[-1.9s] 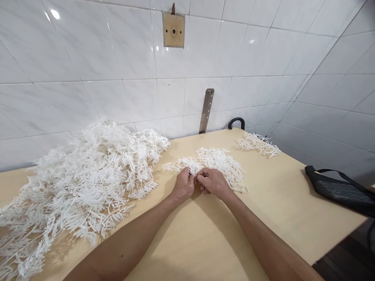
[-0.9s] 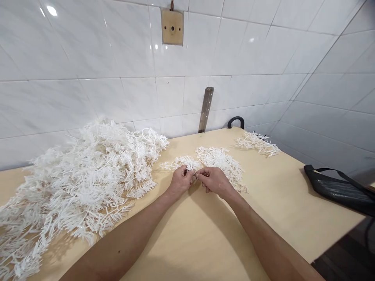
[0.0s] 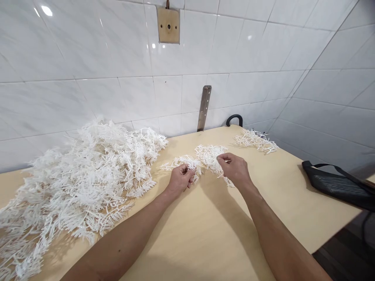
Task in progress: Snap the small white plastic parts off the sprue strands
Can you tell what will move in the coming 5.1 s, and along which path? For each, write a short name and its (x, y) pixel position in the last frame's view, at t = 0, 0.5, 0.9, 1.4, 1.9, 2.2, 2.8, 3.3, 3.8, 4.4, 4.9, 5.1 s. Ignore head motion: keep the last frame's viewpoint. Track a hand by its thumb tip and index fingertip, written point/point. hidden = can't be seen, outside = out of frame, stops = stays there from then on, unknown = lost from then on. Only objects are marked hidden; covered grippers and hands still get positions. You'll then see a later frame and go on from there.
left hand: (197, 169)/(191, 175) (202, 174)/(198, 178) (199, 170)/(197, 173) (199, 173)/(198, 174) (197, 166)/(197, 174) (200, 167)/(194, 176) (197, 165)/(191, 174) (199, 168)/(191, 173) (200, 168)/(191, 173) (201, 171)/(190, 177) (198, 166)/(192, 172) (197, 165)/(191, 171)
right hand: (217, 160)/(216, 161) (202, 170)/(200, 171) (200, 169)/(200, 169) (202, 166)/(201, 167) (200, 167)/(201, 171) (197, 168)/(199, 172) (198, 171)/(199, 175) (200, 170)/(200, 174) (201, 172)/(201, 175) (209, 165)/(207, 168) (200, 166)/(198, 168) (197, 169)/(196, 172)

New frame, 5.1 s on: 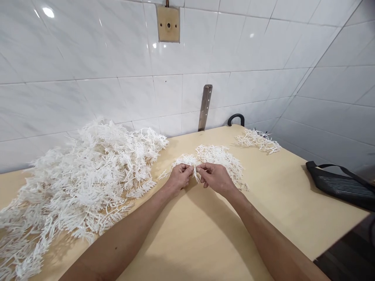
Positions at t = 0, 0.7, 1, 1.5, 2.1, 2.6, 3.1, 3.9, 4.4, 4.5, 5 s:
right hand: (197, 169)/(196, 172) (199, 172)/(198, 177) (199, 170)/(197, 175) (199, 171)/(198, 175) (215, 161)/(214, 162) (197, 169)/(195, 171) (195, 171)/(196, 174) (198, 174)/(200, 176) (198, 175)/(198, 178) (199, 175)/(199, 178) (211, 165)/(211, 165)

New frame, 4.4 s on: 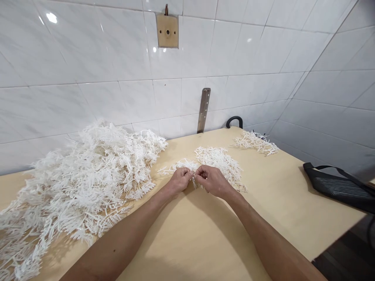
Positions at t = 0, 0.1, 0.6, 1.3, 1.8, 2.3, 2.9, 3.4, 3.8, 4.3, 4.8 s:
left hand: (197, 171)/(191, 179) (196, 173)/(191, 179) (193, 167)/(187, 174) (194, 166)/(189, 172) (194, 169)/(188, 177) (190, 167)/(186, 174) (192, 164)/(189, 171) (193, 165)/(189, 171) (195, 167)/(190, 170) (195, 170)/(192, 174) (191, 170)/(188, 175)
right hand: (197, 176)/(197, 179) (198, 177)/(198, 180) (210, 167)/(210, 167) (194, 173)/(195, 178) (194, 176)/(197, 182) (201, 169)/(203, 172) (193, 172)/(194, 179) (192, 174)/(198, 182) (193, 176)/(194, 181) stops

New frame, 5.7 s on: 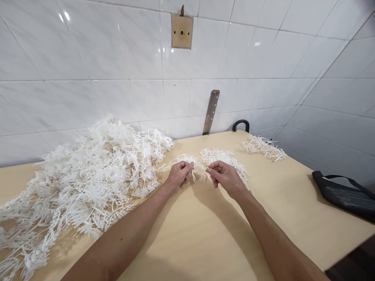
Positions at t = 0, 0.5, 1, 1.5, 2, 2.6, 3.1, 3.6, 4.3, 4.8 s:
white branched plastic sprue strand: (189, 163) (186, 161) (185, 162) (183, 161) (197, 165) (202, 169) (204, 166) (203, 174) (201, 180) (199, 179)
left hand: (196, 163)/(191, 171) (198, 164)/(192, 171) (196, 164)/(192, 172) (193, 162)/(189, 170) (200, 172)/(200, 172) (187, 166)/(188, 165) (190, 163)/(189, 165) (184, 167)/(184, 165) (183, 164)/(178, 165) (196, 168)/(191, 168)
right hand: (208, 169)/(210, 170) (196, 175)/(197, 179) (199, 174)/(199, 178) (213, 166)/(212, 167) (211, 165)/(208, 166) (213, 170)/(216, 171) (222, 164)/(225, 165) (217, 179)/(219, 180) (220, 190)/(217, 189) (208, 169)/(208, 176)

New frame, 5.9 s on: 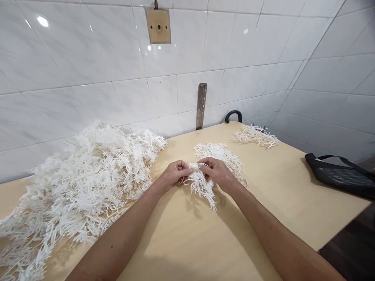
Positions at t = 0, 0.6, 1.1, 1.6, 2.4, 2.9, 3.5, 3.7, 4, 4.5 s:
white branched plastic sprue strand: (199, 182) (196, 181) (189, 179) (190, 179) (195, 174) (197, 179) (195, 180) (196, 178) stops
right hand: (198, 166)/(198, 165) (196, 172)/(196, 165) (199, 165)/(198, 167) (199, 162)/(202, 159) (202, 163)/(201, 160) (197, 170)/(198, 173) (196, 172)/(198, 175) (197, 168)/(201, 172) (197, 165)/(200, 169) (198, 166)/(201, 167)

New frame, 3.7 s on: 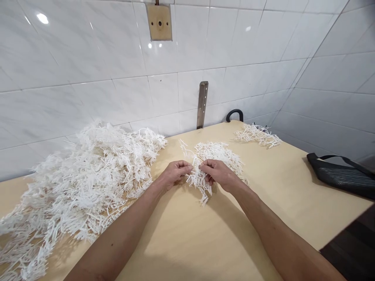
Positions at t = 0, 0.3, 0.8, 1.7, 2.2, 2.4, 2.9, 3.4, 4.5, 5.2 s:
left hand: (197, 169)/(191, 170) (199, 170)/(191, 174) (200, 171)/(192, 174) (192, 163)/(187, 171) (189, 162)/(187, 165) (192, 165)/(192, 164) (196, 165)/(193, 170) (196, 163)/(193, 168) (196, 168)/(193, 172) (198, 167)/(196, 170)
right hand: (198, 168)/(201, 171) (198, 164)/(201, 168) (198, 165)/(202, 166) (194, 173)/(196, 173) (194, 181)/(191, 184) (201, 174)/(201, 177) (201, 167)/(200, 167) (201, 166)/(202, 172) (202, 163)/(202, 169) (199, 161)/(198, 166)

